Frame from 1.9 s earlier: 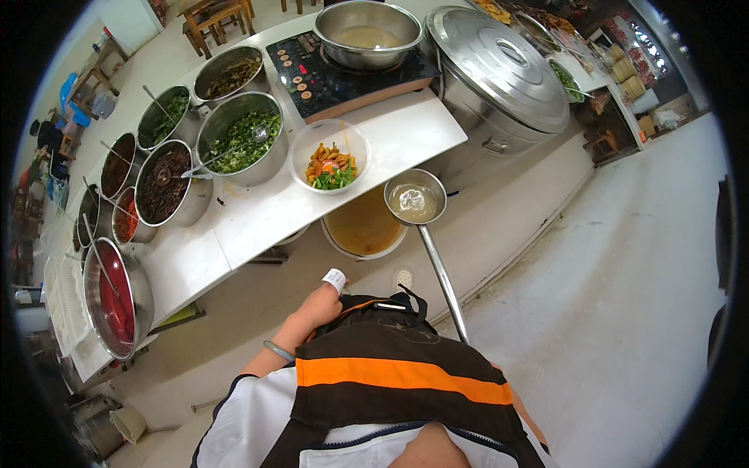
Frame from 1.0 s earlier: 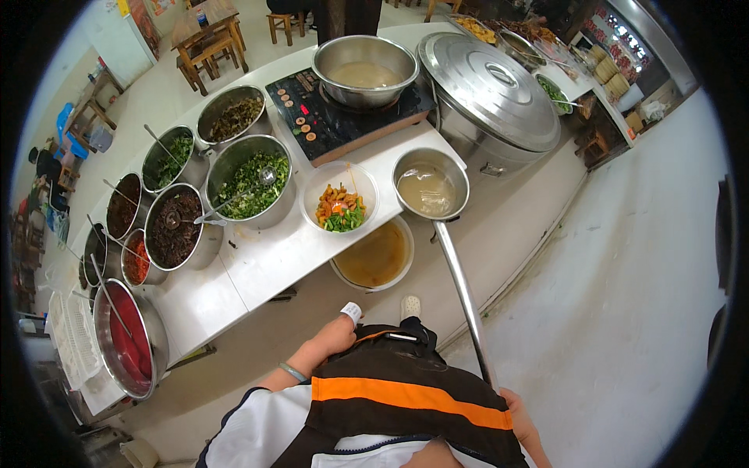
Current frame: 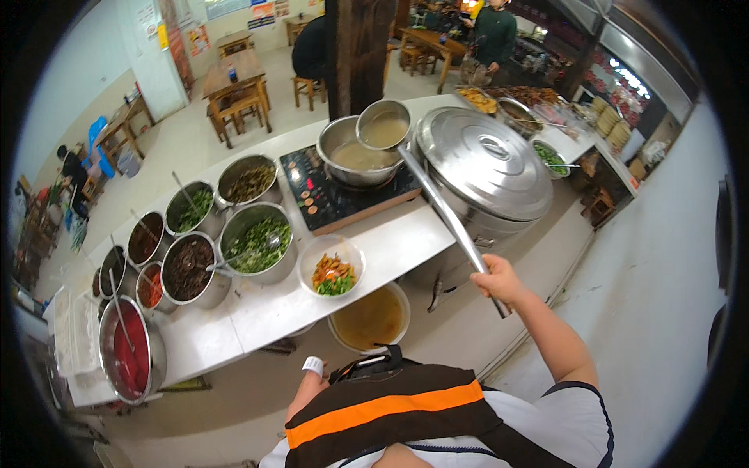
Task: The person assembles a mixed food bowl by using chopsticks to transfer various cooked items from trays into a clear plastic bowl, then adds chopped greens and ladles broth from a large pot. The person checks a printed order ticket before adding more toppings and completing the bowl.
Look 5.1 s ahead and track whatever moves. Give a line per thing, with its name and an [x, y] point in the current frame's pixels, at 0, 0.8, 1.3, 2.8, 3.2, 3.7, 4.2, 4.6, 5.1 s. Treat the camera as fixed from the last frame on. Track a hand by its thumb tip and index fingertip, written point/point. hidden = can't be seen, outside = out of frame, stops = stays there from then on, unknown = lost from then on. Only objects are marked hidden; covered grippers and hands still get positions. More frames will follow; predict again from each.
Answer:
long-handled steel ladle: [431, 191] [434, 169] [423, 176] [462, 332] [424, 339] [387, 342] [387, 337] [391, 336] [392, 328]
printed order ticket: [314, 365] [315, 368] [309, 379] [339, 362] [327, 371] [311, 405] [325, 409] [325, 414] [332, 411]
left hand: [318, 363]/[318, 363] [327, 386]/[323, 375] [323, 393]/[317, 378] [339, 380]/[349, 366] [330, 390]/[332, 383] [320, 422]/[319, 409] [333, 424]/[334, 413] [334, 428]/[334, 417] [340, 425]/[341, 414]
right hand: [473, 277]/[474, 273] [480, 242]/[478, 237] [469, 247]/[462, 241] [472, 442]/[475, 432] [446, 404]/[447, 400] [423, 385]/[423, 385] [421, 372]/[421, 370] [431, 366]/[432, 362] [435, 350]/[438, 338]

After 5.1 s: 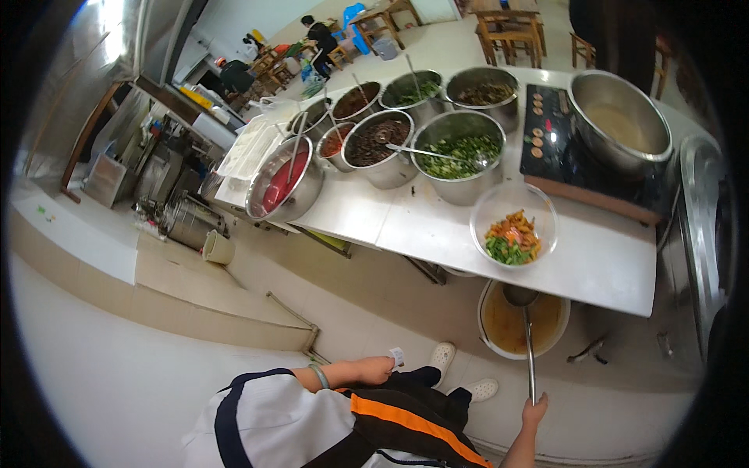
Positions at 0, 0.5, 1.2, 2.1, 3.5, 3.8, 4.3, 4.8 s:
printed order ticket: [397, 357] [387, 330] [403, 330] [412, 314] [316, 250] [314, 240] [304, 223] [308, 227]
clear plastic bowl of food: [514, 227] [514, 227] [514, 227] [514, 227] [343, 235] [348, 230] [342, 204] [339, 213]
small steel serving spoon: [447, 157] [447, 157] [447, 157] [447, 157] [447, 157] [447, 157] [452, 141] [451, 148]
left hand: [386, 373]/[401, 367] [378, 350]/[395, 339] [412, 344]/[417, 329] [426, 337]/[433, 311] [334, 256]/[327, 252] [328, 247]/[321, 243] [319, 226]/[311, 222] [319, 229]/[315, 226]
right hand: [531, 399]/[545, 392] [518, 398]/[527, 387] [646, 155]/[639, 162] [595, 200]/[593, 211] [361, 265]/[371, 271] [438, 175]/[440, 174] [461, 159]/[464, 163] [512, 171]/[508, 177]

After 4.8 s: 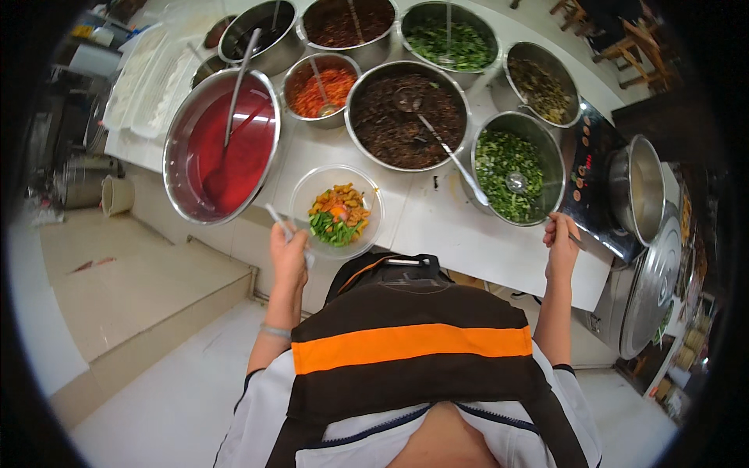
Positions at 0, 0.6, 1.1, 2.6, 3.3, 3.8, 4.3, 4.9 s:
printed order ticket: [284, 227] [258, 240] [266, 205] [300, 182] [302, 189] [303, 187] [301, 188] [300, 193]
small steel serving spoon: [542, 208] [508, 188] [496, 215] stops
left hand: [302, 229]/[294, 224] [239, 219]/[254, 188] [244, 192]/[262, 152] [264, 159]/[290, 131] [265, 165]/[294, 137] [268, 161]/[292, 135] [266, 161]/[295, 133] [264, 168]/[295, 139]
right hand: [560, 217]/[551, 216] [556, 197]/[551, 192] [529, 259]/[528, 262] [371, 244]/[348, 214] [381, 245]/[354, 221] [383, 242]/[353, 219] unknown

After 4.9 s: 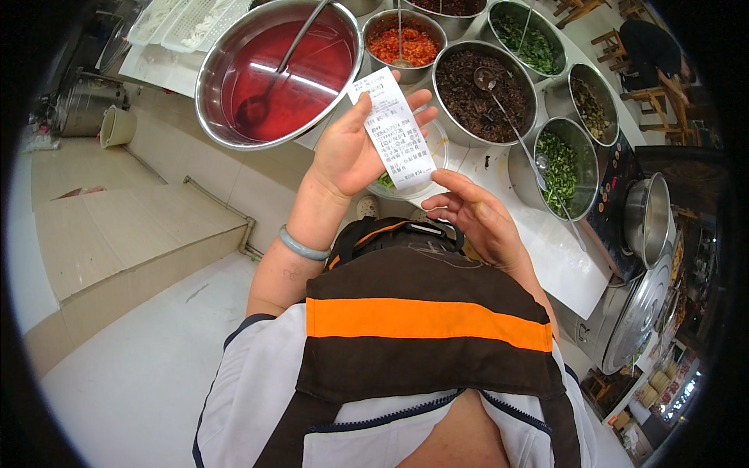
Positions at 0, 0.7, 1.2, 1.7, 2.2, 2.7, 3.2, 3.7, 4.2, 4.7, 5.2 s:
printed order ticket: [392, 128] [395, 133] [400, 139] [401, 136] [402, 134] [403, 131] [406, 127] [411, 129] [432, 136] [434, 140] [435, 142]
left hand: [364, 89]/[399, 74] [368, 92]/[407, 79] [349, 90]/[409, 82] [348, 88]/[414, 83] unknown
right hand: [483, 202]/[435, 177] [485, 208]/[436, 182] [484, 212]/[438, 185] [484, 207]/[438, 181] [480, 205]/[435, 178] [469, 207]/[432, 177] [460, 208]/[426, 177] [464, 210]/[430, 180] [494, 217]/[454, 187] [500, 220]/[457, 191] [498, 223]/[456, 192]

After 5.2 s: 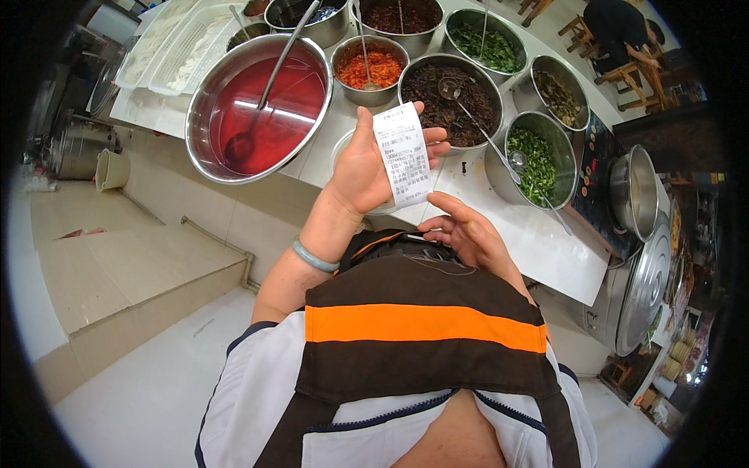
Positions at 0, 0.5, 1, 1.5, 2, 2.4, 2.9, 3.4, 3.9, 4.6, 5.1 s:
printed order ticket: [404, 154] [399, 155] [402, 155] [407, 155] [331, 164] [321, 196] [322, 190] [318, 193] [320, 193] [379, 166] [427, 162]
clear plastic bowl of food: [376, 173] [376, 173] [376, 173] [376, 173] [376, 173] [372, 169] [367, 167] [363, 166] [365, 164] [450, 170] [487, 167]
small steel serving spoon: [541, 193] [541, 193] [541, 193] [541, 193] [541, 193] [543, 187] [540, 182] [544, 184] [552, 205] [602, 191] [617, 179]
left hand: [358, 106]/[422, 107] [354, 109]/[419, 107] [358, 107]/[421, 106] [380, 120]/[426, 113] [349, 191]/[352, 155] [342, 193]/[331, 181] [339, 185]/[328, 179] [335, 188]/[323, 177] [334, 187]/[327, 178] [397, 174]/[389, 154] [443, 165]/[438, 146]
right hand: [472, 220]/[432, 198] [468, 221]/[428, 201] [467, 220]/[430, 199] [470, 219]/[433, 198] [499, 237]/[491, 228] [563, 208]/[557, 202] [542, 194]/[540, 184] [546, 207]/[544, 200] [552, 220]/[547, 215] [626, 233]/[614, 224] [613, 252]/[604, 241]

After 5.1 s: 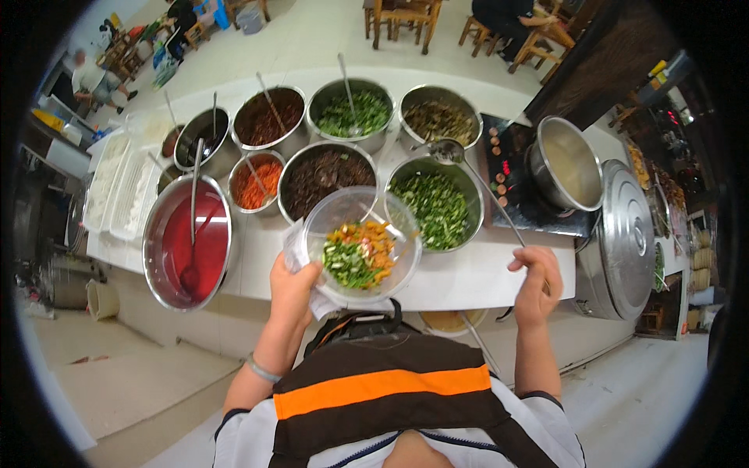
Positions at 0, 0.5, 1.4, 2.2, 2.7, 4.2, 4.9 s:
printed order ticket: [304, 263] [273, 263] [276, 276] [289, 247] [300, 192] [338, 116] [299, 78]
clear plastic bowl of food: [360, 245] [330, 236] [327, 248] [346, 221] [356, 176] [398, 121] [358, 136]
small steel serving spoon: [486, 193] [432, 237] stops
small steel serving spoon: [424, 143] [424, 143] [457, 143] [459, 145] [473, 138] [472, 146] [496, 135]
left hand: [317, 262]/[312, 245] [288, 259]/[281, 242] [288, 273]/[277, 253] [305, 243]/[292, 222] [317, 191]/[306, 172] [355, 110]/[352, 98] [307, 93]/[314, 81]
right hand: [530, 262]/[515, 255] [486, 220]/[476, 197] [460, 148]/[458, 147] [467, 147]/[465, 148] [503, 122]/[493, 131] [497, 144]/[491, 147] [440, 159]/[442, 144]

